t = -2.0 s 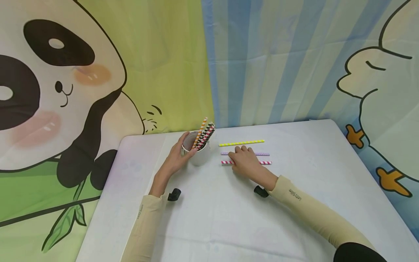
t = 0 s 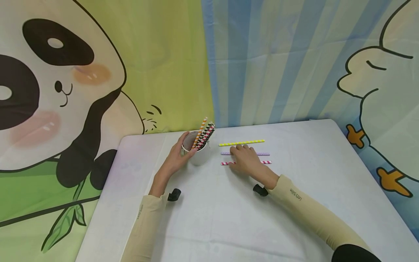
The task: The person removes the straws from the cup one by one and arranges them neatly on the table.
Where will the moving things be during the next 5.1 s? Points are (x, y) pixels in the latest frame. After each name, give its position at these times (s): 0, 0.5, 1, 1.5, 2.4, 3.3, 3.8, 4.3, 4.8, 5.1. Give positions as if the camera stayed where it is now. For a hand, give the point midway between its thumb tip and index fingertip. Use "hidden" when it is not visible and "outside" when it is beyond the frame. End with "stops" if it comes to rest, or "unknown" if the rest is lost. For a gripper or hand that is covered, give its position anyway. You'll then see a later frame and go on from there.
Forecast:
right hand: (229, 161) (224, 153) (220, 144) (212, 138) (202, 134) (200, 134) (201, 134) (200, 135) (202, 130) (202, 125)

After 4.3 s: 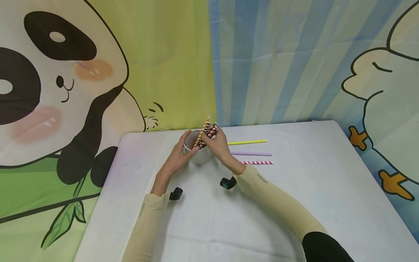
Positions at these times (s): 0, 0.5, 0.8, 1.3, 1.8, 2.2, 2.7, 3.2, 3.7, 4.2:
black and white striped straw: (204, 132) (205, 132) (206, 127) (207, 121) (214, 115) (224, 114) (230, 122) (238, 129) (243, 142) (247, 160)
right hand: (203, 134) (205, 129) (205, 124) (206, 117) (213, 113) (223, 112) (226, 121) (231, 130) (235, 143) (236, 160)

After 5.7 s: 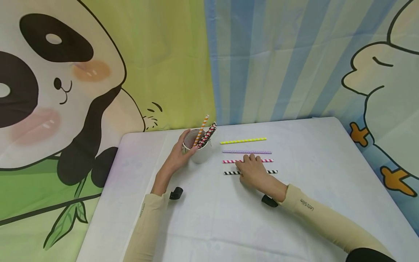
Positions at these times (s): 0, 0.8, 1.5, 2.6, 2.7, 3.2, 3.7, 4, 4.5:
right hand: (241, 171) (240, 169) (241, 169) (228, 154) (227, 150) (219, 138) (209, 133) (204, 132) (201, 131)

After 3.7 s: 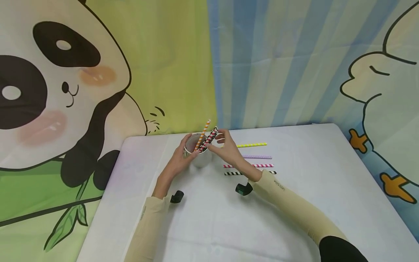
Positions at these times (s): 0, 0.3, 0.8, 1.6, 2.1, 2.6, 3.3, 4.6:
orange and white striped straw: (203, 135) (203, 135) (203, 135) (203, 135) (202, 135) (204, 133) (208, 124) (228, 121)
right hand: (210, 137) (206, 136) (203, 136) (202, 136) (202, 135) (203, 131) (209, 120) (229, 119)

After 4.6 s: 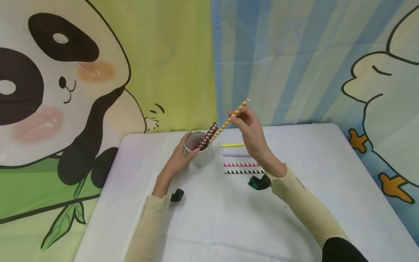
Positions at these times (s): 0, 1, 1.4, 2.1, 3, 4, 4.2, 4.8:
orange and white striped straw: (230, 120) (238, 148) (242, 160) (250, 182) (251, 184) (251, 185) stops
right hand: (232, 118) (240, 151) (240, 163) (238, 180) (238, 183) (239, 183) (239, 182) (236, 182)

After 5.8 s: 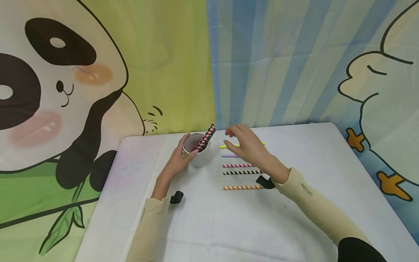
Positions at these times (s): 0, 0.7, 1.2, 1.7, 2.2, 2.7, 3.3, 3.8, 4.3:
right hand: (224, 140) (212, 130) (212, 130) (210, 132) (209, 132) (206, 136) (202, 137) (200, 140) (199, 142)

